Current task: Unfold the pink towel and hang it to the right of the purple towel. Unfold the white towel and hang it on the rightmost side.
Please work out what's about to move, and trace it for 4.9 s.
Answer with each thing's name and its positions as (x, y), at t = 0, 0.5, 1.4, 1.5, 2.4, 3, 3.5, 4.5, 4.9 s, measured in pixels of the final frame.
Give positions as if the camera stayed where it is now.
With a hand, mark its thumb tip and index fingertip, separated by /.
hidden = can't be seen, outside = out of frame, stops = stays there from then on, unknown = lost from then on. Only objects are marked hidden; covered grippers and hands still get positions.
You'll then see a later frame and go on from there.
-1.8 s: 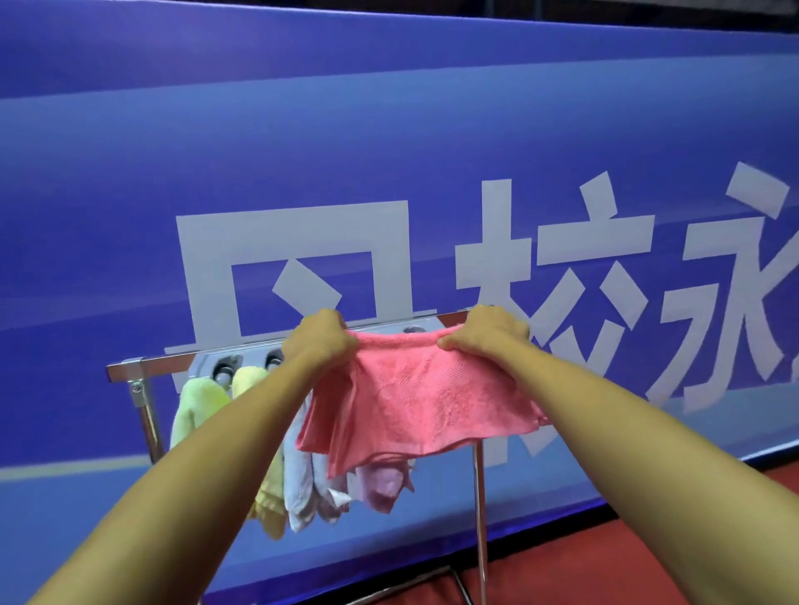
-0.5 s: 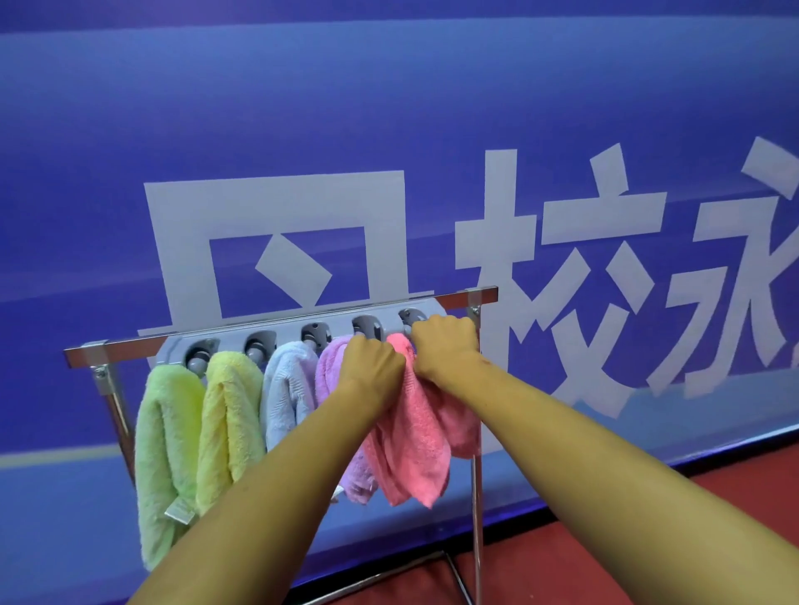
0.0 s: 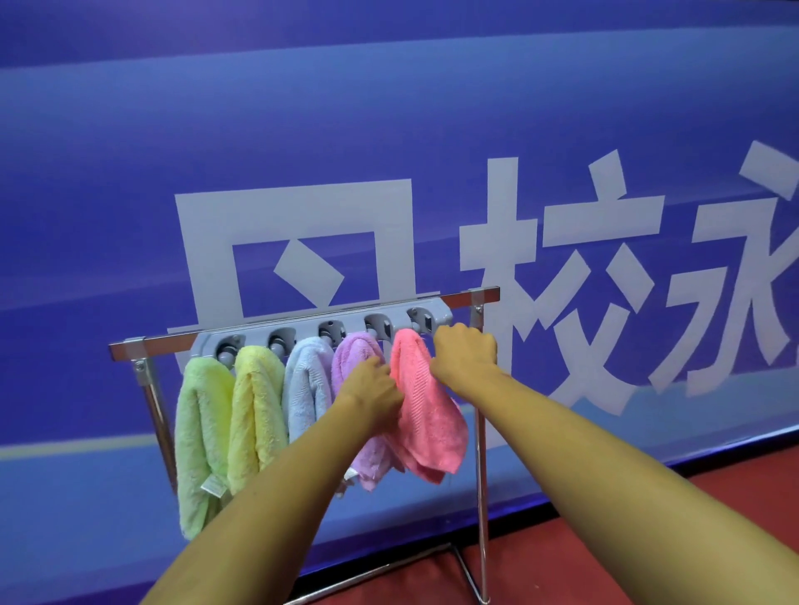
left hand: (401, 404)/(388, 399) (412, 406)/(400, 393) (428, 566)/(398, 567) (411, 602)/(382, 601) outside outside outside outside outside
right hand: (443, 352)/(445, 340) (445, 381)/(454, 367) outside/(434, 560) outside/(421, 595) outside outside outside outside outside

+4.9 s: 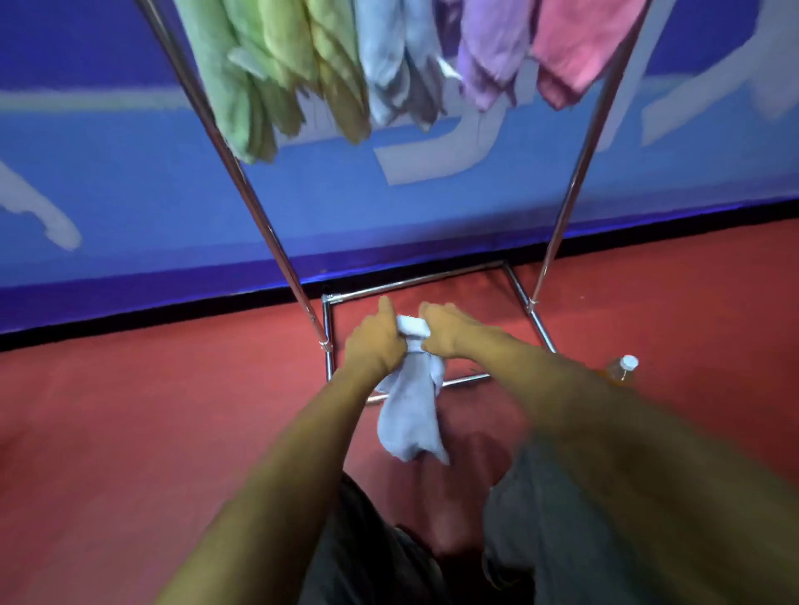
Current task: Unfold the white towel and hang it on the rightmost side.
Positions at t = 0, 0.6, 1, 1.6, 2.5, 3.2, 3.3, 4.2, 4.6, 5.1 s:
bluish-white towel: (412, 393) (506, 314) outside hidden hidden hidden hidden (682, 575) hidden hidden
left hand: (399, 337)/(388, 317) (429, 160)/(383, 106) outside unknown
right hand: (425, 344)/(426, 328) (487, 129)/(514, 145) outside unknown

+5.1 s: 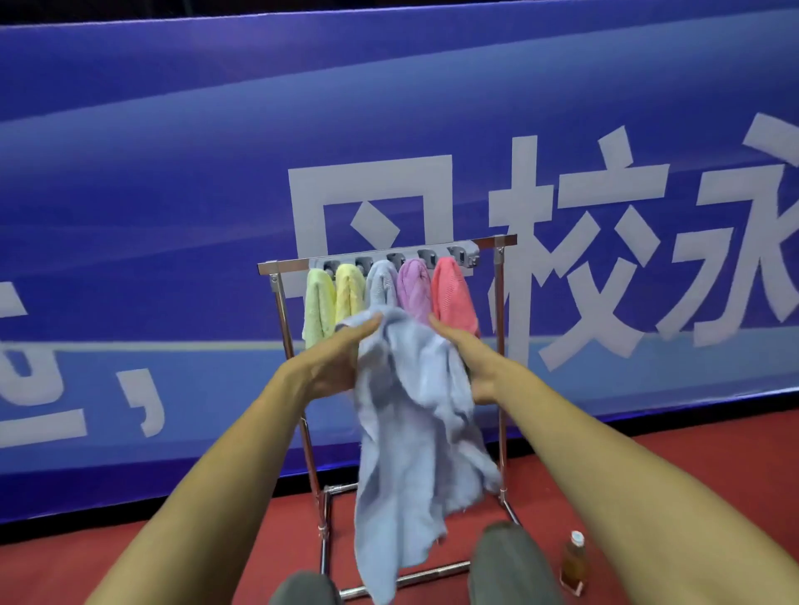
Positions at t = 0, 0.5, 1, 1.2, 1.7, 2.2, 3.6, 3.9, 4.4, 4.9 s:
bluish-white towel: (412, 430) (410, 434) (404, 393) (409, 424) (403, 417) (408, 399) (409, 403) (414, 405) (420, 400) (427, 379)
left hand: (387, 320)/(398, 333) (382, 336)/(388, 346) (364, 310)/(373, 326) (366, 338)/(368, 340) (343, 307)/(336, 337) (314, 318)/(328, 301) (293, 326)/(296, 328) (290, 326)/(296, 329) (309, 322)/(308, 317) (311, 323)/(321, 324)
right hand: (426, 318)/(409, 347) (447, 301)/(428, 339) (466, 294)/(458, 310) (458, 322)/(457, 334) (499, 298)/(492, 325) (499, 301)/(487, 306) (516, 328)/(509, 330) (521, 311)/(512, 306) (532, 315)/(515, 306) (493, 308)/(498, 335)

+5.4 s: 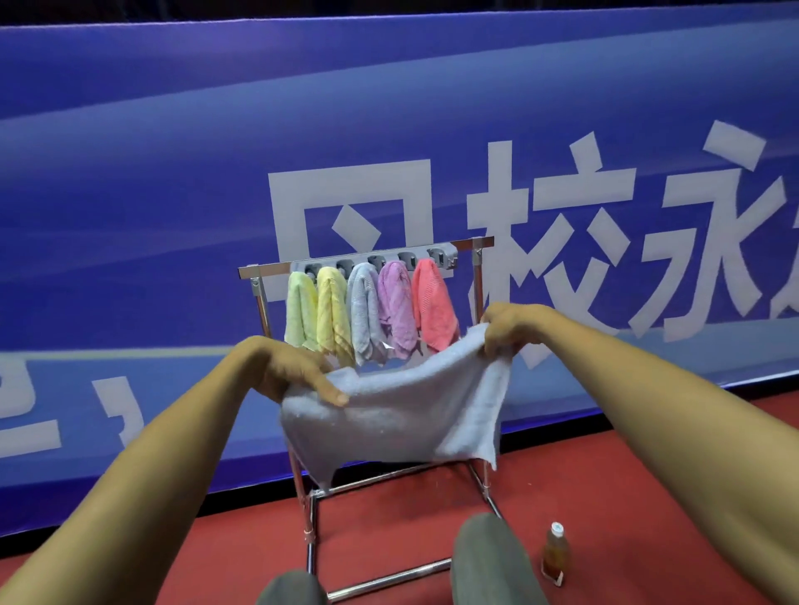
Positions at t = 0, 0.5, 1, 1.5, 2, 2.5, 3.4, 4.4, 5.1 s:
bluish-white towel: (399, 412) (417, 350) (421, 391) (451, 388) (468, 358) (442, 315) (455, 270) (475, 277) (449, 284)
left hand: (342, 409)/(346, 410) (327, 326)/(324, 333) (341, 322)/(335, 337) (396, 309)/(366, 326) (389, 326)/(370, 330) (368, 285)/(371, 294) (407, 236)/(393, 254) (425, 245)/(416, 248) (415, 249)/(421, 247)
right hand: (488, 358)/(487, 349) (500, 303)/(501, 297) (497, 320)/(497, 328) (521, 352)/(526, 339) (528, 337)/(544, 326) (519, 279)/(514, 280) (497, 226)/(510, 234) (499, 249)/(518, 249) (471, 274)/(476, 276)

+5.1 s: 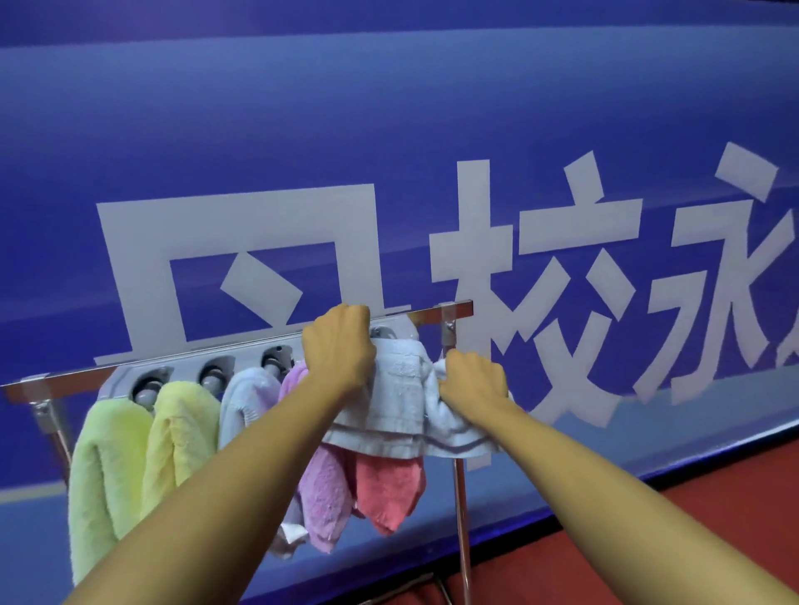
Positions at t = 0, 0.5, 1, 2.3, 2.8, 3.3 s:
bluish-white towel: (406, 397) (426, 412) (434, 422) (428, 439) (428, 449) (429, 440)
left hand: (345, 340)/(356, 336) (399, 369)/(396, 368) (407, 414)/(404, 399) (412, 404)/(419, 398) (410, 392)/(414, 388) (395, 413)/(398, 407)
right hand: (442, 371)/(449, 372) (441, 375)/(455, 392) (429, 371)/(444, 387) (416, 346)/(428, 361) (412, 336)/(423, 334) (402, 360)/(420, 342)

